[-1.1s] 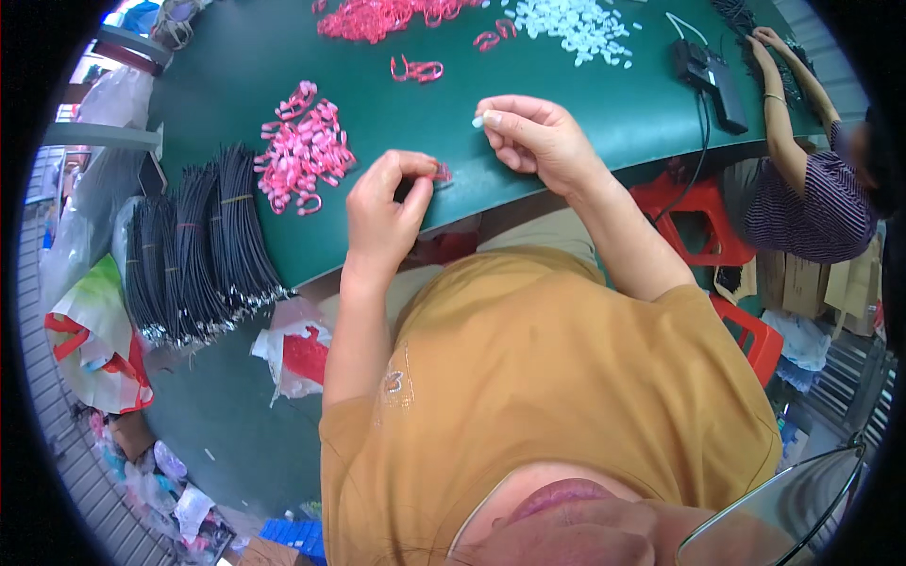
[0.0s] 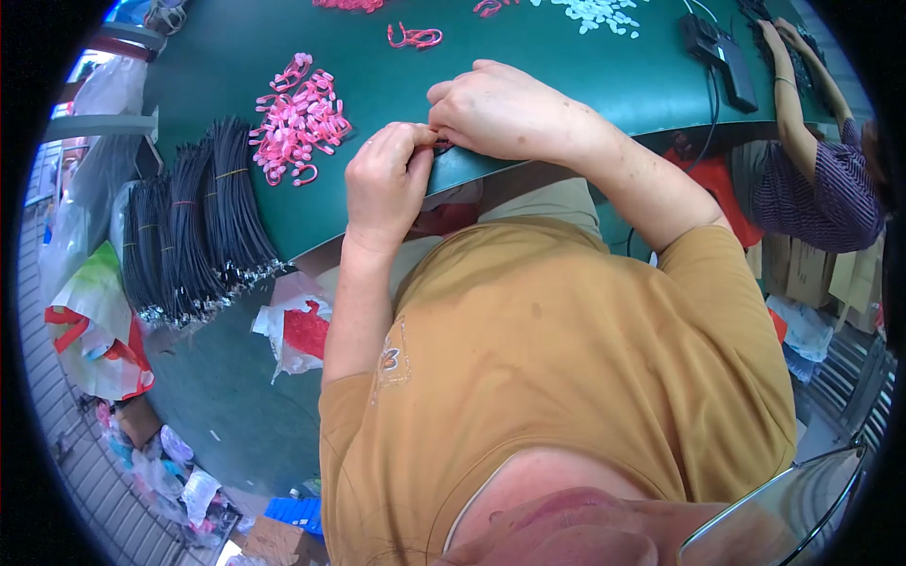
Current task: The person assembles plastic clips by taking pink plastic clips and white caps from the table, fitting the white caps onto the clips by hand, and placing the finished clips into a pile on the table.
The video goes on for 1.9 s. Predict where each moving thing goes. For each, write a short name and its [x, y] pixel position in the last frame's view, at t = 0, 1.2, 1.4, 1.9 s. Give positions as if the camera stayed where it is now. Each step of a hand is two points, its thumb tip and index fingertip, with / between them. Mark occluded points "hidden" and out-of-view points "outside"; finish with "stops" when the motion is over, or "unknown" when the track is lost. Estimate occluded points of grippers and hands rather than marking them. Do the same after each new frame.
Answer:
right hand: [448, 133]/[453, 132] [512, 46]/[509, 42] outside [533, 7]/[544, 12]

